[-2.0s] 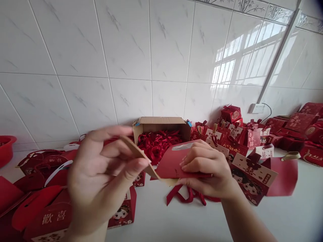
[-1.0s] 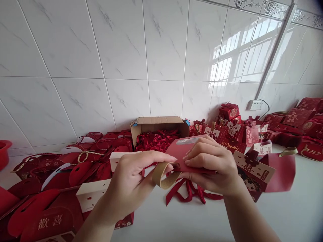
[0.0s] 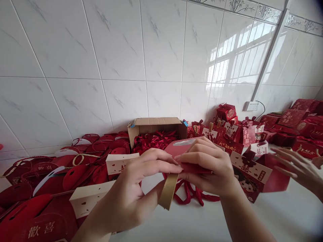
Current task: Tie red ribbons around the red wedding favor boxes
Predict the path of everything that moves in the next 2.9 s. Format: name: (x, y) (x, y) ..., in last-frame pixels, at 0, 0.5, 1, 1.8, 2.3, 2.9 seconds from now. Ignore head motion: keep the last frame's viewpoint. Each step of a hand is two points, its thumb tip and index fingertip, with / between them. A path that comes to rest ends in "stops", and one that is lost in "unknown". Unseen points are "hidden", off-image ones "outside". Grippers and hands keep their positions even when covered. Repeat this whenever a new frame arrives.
plain red gift box: (181, 151) (184, 149) (185, 149) (177, 153) (173, 178) (171, 184)
gold strap handle: (169, 190) (170, 190) (169, 188) (168, 191) (156, 172) (159, 153)
left hand: (168, 182)/(186, 174) (163, 183)/(178, 168) (167, 177)/(179, 173) (165, 173)/(180, 174) (161, 174)/(166, 171) (162, 157)/(163, 156)
right hand: (179, 171)/(179, 165) (180, 173)/(181, 171) (180, 169)/(181, 168) (180, 169)/(176, 167) (165, 180)/(165, 173) (161, 169)/(160, 162)

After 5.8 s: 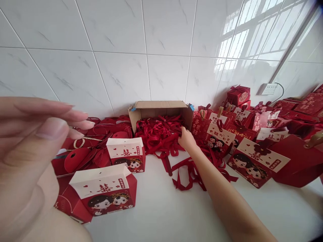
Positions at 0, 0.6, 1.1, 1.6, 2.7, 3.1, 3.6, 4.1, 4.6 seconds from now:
cartoon couple favor box: (105, 192) (105, 192) (105, 192) (105, 192) (105, 192) (105, 192) (105, 192) (105, 192) (100, 199)
red strap handle with bow: hidden hidden hidden hidden (172, 168) (171, 159) (177, 169) (177, 208) (169, 201)
right hand: (179, 137)/(179, 131) (165, 152)/(165, 149) (164, 151)/(165, 149) (170, 131)/(167, 126) (182, 171)/(171, 184) (173, 165)/(177, 137) (178, 173)/(185, 164) (188, 209)/(181, 234) (178, 194)/(165, 210)

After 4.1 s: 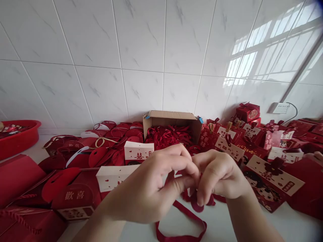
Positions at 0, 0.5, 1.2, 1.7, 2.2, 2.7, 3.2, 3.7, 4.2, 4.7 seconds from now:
cartoon couple favor box: (114, 183) (122, 190) (143, 198) (189, 181) (200, 177) (184, 147) (185, 149) (187, 151) (199, 148) (190, 149)
red strap handle with bow: (196, 195) (189, 190) (241, 163) (239, 161) (231, 158) (218, 153) (194, 147) (191, 144) (201, 155) (195, 152)
left hand: (197, 176)/(200, 193) (130, 171)/(135, 149) (159, 179)/(172, 168) (181, 172)/(188, 147) (193, 165)/(190, 144) (175, 134)/(171, 132) (171, 132)/(168, 134) (174, 139)/(175, 138) (178, 158)/(184, 155) (191, 150)/(177, 129)
right hand: (204, 196)/(200, 210) (195, 187)/(187, 194) (236, 166)/(241, 165) (237, 163)/(242, 162) (227, 157)/(231, 158) (218, 153)/(222, 153) (191, 148)/(195, 146) (189, 145)/(192, 141) (199, 152)/(231, 130) (196, 151)/(213, 151)

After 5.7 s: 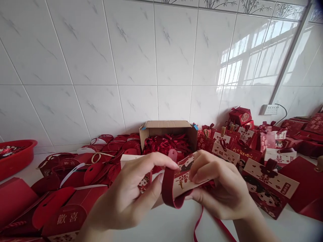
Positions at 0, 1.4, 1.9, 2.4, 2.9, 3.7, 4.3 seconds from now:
cartoon couple favor box: (188, 175) (191, 170) (183, 166) (183, 164) (188, 164) (196, 152) (250, 141)
red strap handle with bow: (170, 188) (176, 200) (182, 212) (181, 213) (175, 197) (186, 138) (255, 128)
left hand: (165, 178)/(178, 175) (177, 191)/(188, 190) (177, 193)/(186, 202) (177, 193)/(185, 205) (176, 188)/(188, 183) (178, 156)/(168, 129) (169, 152)/(158, 124)
right hand: (188, 196)/(196, 190) (189, 190)/(198, 184) (197, 191)/(202, 193) (196, 192)/(206, 203) (193, 185)/(206, 195) (199, 143)/(206, 148) (257, 132)/(271, 136)

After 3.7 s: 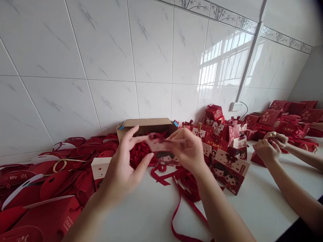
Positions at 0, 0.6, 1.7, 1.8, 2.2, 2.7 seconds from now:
cartoon couple favor box: (164, 149) (217, 135) (188, 142) stops
cartoon couple favor box: (101, 171) (101, 171) (120, 179) (138, 181) (149, 179) (147, 167)
red strap handle with bow: (158, 137) (222, 124) hidden hidden hidden hidden
left hand: (151, 155)/(140, 129) (140, 152)/(128, 124) (126, 171)/(124, 167) (140, 171)/(144, 158) (143, 165)/(145, 150) (145, 150)/(145, 151)
right hand: (170, 141)/(177, 145) (222, 127)/(232, 130) (173, 152)/(173, 148) (158, 163)/(157, 146) (155, 167)/(154, 161) (153, 151)/(158, 156)

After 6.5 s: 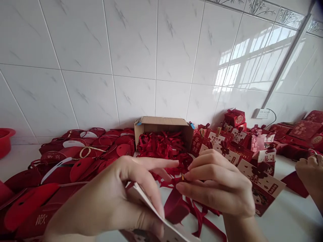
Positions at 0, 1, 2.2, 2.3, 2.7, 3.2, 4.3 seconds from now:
cartoon couple favor box: (159, 225) (172, 220) (177, 172) (177, 174) (175, 180) (185, 180) (188, 174)
red strap handle with bow: (176, 198) (182, 185) (159, 200) (156, 200) (159, 193) (166, 178) (169, 178)
left hand: (174, 232)/(166, 221) (177, 219)/(177, 214) (181, 167)/(181, 165) (183, 170)/(180, 166) (176, 161)/(176, 165) (179, 183)/(183, 177) (178, 174)/(180, 171)
right hand: (189, 183)/(182, 189) (184, 171)/(176, 175) (184, 167)/(176, 174) (185, 167)/(178, 173) (183, 165)/(175, 173) (187, 177)/(200, 148) (178, 182)/(196, 182)

